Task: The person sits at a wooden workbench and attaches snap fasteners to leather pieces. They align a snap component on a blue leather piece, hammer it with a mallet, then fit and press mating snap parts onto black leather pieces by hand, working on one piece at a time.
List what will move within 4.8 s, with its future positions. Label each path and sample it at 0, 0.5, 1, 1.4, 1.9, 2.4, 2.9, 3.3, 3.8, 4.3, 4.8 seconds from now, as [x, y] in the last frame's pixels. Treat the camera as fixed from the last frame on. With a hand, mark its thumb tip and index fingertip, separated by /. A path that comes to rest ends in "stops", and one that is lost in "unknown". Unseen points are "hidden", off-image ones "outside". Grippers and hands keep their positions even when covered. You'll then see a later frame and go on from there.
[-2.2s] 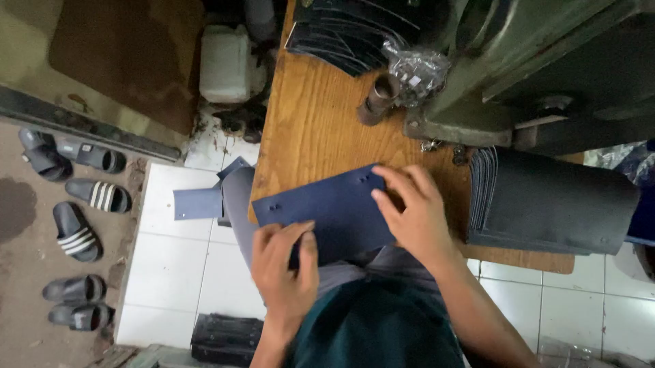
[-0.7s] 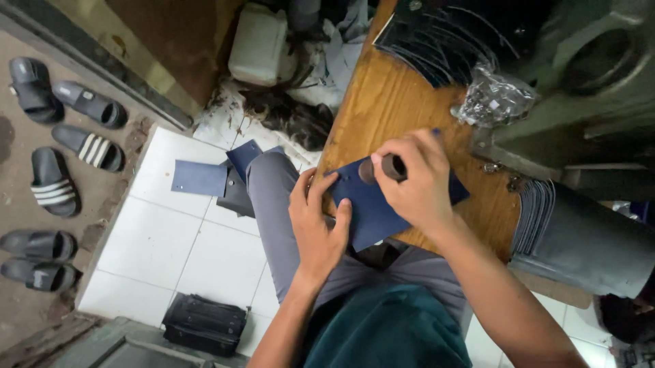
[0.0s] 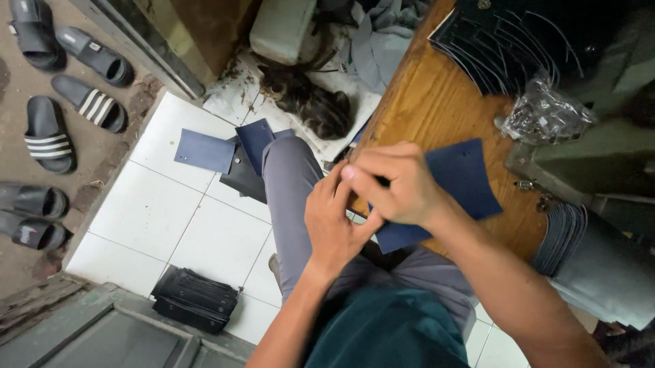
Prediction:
blue leather piece with black reverse and two snaps: [435, 194] [430, 199] [430, 200] [439, 192] [428, 201] [422, 196] [401, 192] [395, 189] [399, 190] [401, 196] [402, 195]
brown cylindrical metal mallet: [377, 182] [404, 179] [410, 177] [391, 181] [443, 169] [488, 226] [496, 170] [449, 159] [477, 179] [495, 188] [463, 180]
left hand: [385, 201]/[360, 176] [387, 201]/[365, 167] [390, 204]/[366, 164] [391, 204]/[363, 171] [393, 209]/[369, 165] [410, 200]/[424, 154] [442, 218]/[447, 163] [439, 214]/[433, 163] [441, 216]/[439, 155] [447, 229]/[443, 161] [447, 234]/[429, 150]
right hand: [345, 167]/[364, 192] [410, 152]/[406, 183] [427, 141]/[422, 174] [363, 161]/[374, 194] [469, 126]/[456, 161] [536, 206]/[517, 225] [503, 131]/[489, 167] [432, 135]/[444, 163] [495, 148]/[478, 179] [541, 157]/[520, 178] [513, 152]/[488, 176]

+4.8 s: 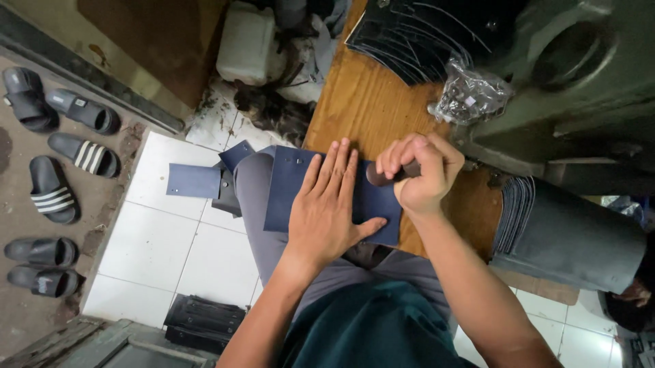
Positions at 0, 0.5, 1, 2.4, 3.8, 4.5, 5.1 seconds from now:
blue leather piece with black reverse and two snaps: [335, 195] [332, 195] [331, 196] [331, 193] [357, 197] [355, 196] [357, 190]
brown cylindrical metal mallet: [389, 172] [390, 157] [392, 167] [414, 162] [374, 182] [318, 163] [381, 193]
left hand: [384, 226]/[352, 149] [380, 227]/[350, 141] [381, 225]/[364, 154] [381, 220]/[375, 171] [300, 184]/[297, 145] [298, 182]/[292, 146] [318, 216]/[304, 194]
right hand: [418, 139]/[404, 165] [409, 116]/[398, 142] [364, 148]/[376, 180] [405, 136]/[406, 170] [350, 159]/[358, 193] [290, 146]/[311, 179] [397, 162]/[391, 189]

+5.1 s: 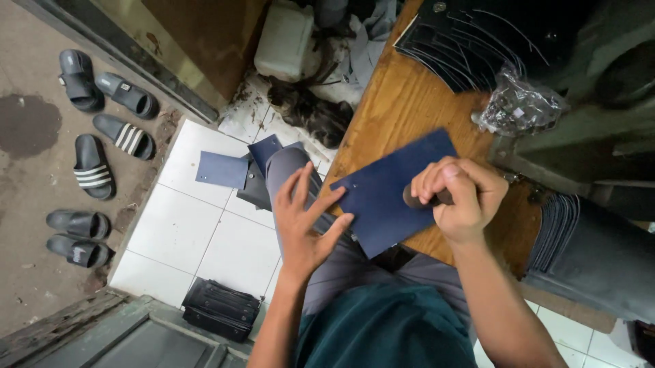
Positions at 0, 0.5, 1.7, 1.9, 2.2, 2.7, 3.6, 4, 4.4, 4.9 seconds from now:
blue leather piece with black reverse and two snaps: [397, 191] [404, 150] [395, 144] [398, 147] [401, 145] [407, 149] [409, 154] [404, 184] [437, 108] [520, 22]
brown cylindrical metal mallet: [425, 195] [451, 210] [430, 211] [508, 208] [523, 200] [535, 198] stops
left hand: [355, 213]/[343, 190] [380, 215]/[385, 193] [386, 196]/[381, 133] [388, 196]/[380, 138] [353, 147]/[336, 129] [357, 154]/[346, 129] [335, 186]/[338, 162] [335, 216]/[336, 217] [375, 156]/[376, 158] [466, 51]/[455, 42]
right hand: [446, 166]/[435, 193] [498, 192]/[474, 218] [443, 178]/[427, 214] [555, 195]/[533, 202] [589, 182]/[553, 191] [450, 188]/[476, 161] [445, 188]/[505, 133] [428, 203]/[433, 164] [461, 197]/[439, 172] [425, 207]/[415, 179]

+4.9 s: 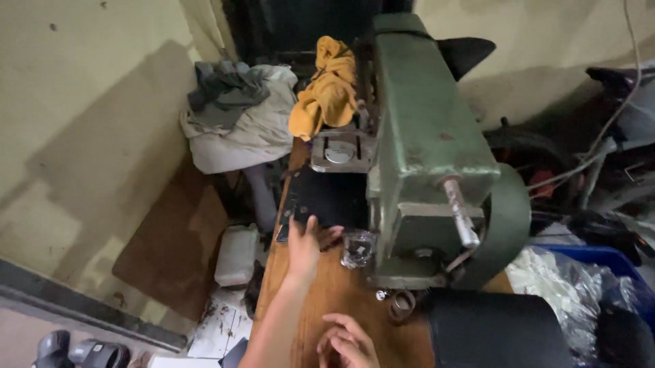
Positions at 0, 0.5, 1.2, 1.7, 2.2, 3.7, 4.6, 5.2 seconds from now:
brown cylindrical metal mallet: [401, 306] [401, 306] [353, 271] [351, 254] [354, 249] stops
black leather piece: [496, 329] [496, 329] [496, 329] [513, 328] [512, 323] [309, 328] [311, 316] [310, 322]
metal snap part: hidden hidden hidden hidden hidden hidden [387, 288] [364, 304]
silver snap fastener: hidden hidden hidden hidden hidden hidden [387, 288] [364, 304]
round silver snap half: hidden hidden hidden hidden hidden hidden [387, 288] [364, 304]
left hand: [312, 220]/[308, 215] [375, 289]/[376, 276] [369, 286]/[355, 265] [361, 271]/[347, 247] [482, 360]/[454, 323] [267, 366]/[255, 347] [301, 362]/[299, 345] [302, 366]/[304, 352]
right hand: [336, 341]/[325, 318] outside/[373, 355] outside [595, 365]/[595, 347] [584, 367]/[593, 345] [439, 361]/[440, 328] [400, 307]/[399, 295] [375, 310]/[372, 299]

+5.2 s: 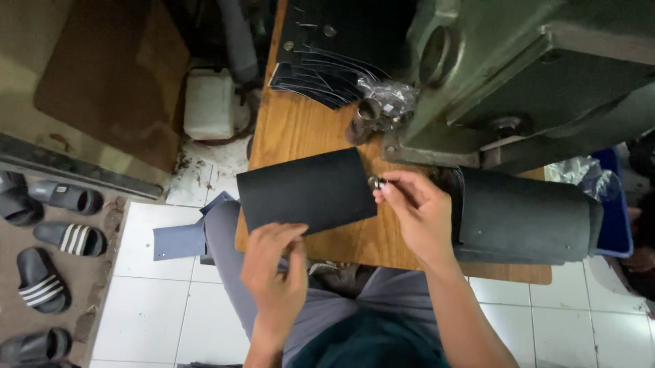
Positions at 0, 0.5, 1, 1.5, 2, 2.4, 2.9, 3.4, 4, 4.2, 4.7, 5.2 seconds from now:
metal snap part: [377, 184] [343, 223] [356, 226] [335, 224] [354, 244] [359, 251] [361, 262] [358, 256] [396, 254] [400, 249] [365, 255] [358, 263]
dark metal snap washer: [377, 184] [383, 181] [390, 177] [390, 177] [390, 177] [390, 177] [390, 177] [390, 177] hidden hidden hidden hidden
silver snap fastener: [377, 184] [342, 223] [357, 226] [390, 214] [422, 170] stops
round silver snap half: [377, 184] [342, 223] [355, 226] [334, 224] [353, 244] [356, 250] [357, 260] [353, 255] [391, 172] [397, 172] stops
left hand: [301, 243]/[305, 229] [354, 232]/[343, 216] [354, 236]/[354, 219] [338, 233]/[335, 218] [357, 251]/[352, 240] [351, 252]/[350, 248] [357, 253]/[359, 256] [347, 248]/[351, 249] [382, 183]/[389, 172] [374, 198]/[380, 188] [357, 259]/[361, 251] [356, 267]/[356, 262]
right hand: [387, 192]/[385, 179] [373, 238]/[373, 225] [368, 241]/[367, 213] [387, 223]/[393, 200] [363, 250]/[357, 239] [369, 255]/[361, 246] [369, 265]/[371, 259] [367, 263]/[360, 264] [401, 263]/[394, 260] [406, 259]/[398, 253] [368, 260]/[375, 237] [363, 267]/[366, 258]

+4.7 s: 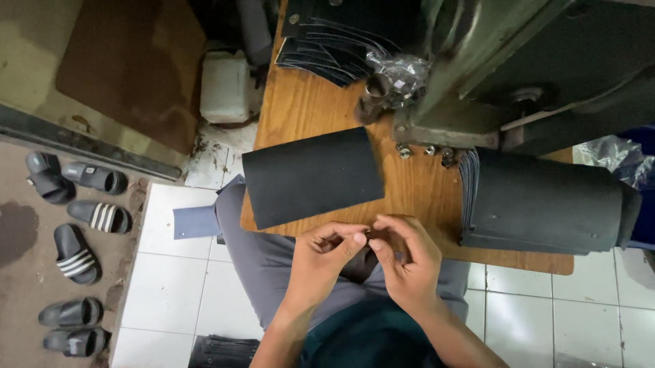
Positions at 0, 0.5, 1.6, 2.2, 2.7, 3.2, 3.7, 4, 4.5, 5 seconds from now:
black leather piece: [312, 177] [312, 177] [313, 173] [325, 179] [333, 178] [332, 177] [329, 178] [301, 186] [281, 192] [305, 172]
metal snap part: [368, 235] [362, 242] [359, 180] [349, 197] [307, 238] [304, 233] [298, 229] [278, 230] [241, 232] [267, 211]
left hand: [361, 240]/[366, 232] [360, 248]/[360, 243] [267, 202]/[251, 181] [288, 216]/[298, 220] [292, 233]/[301, 250] [293, 238]/[305, 239] [290, 241]/[294, 231] [273, 236]/[276, 236] [250, 236]/[247, 230] [272, 217]/[222, 197]
right hand: [372, 240]/[380, 218] [366, 248]/[370, 239] [368, 177]/[369, 169] [355, 202]/[348, 191] [311, 238]/[313, 234] [306, 235]/[308, 229] [305, 229]/[317, 233] [312, 229]/[316, 229] [400, 161]/[410, 156] [400, 178]/[410, 162]

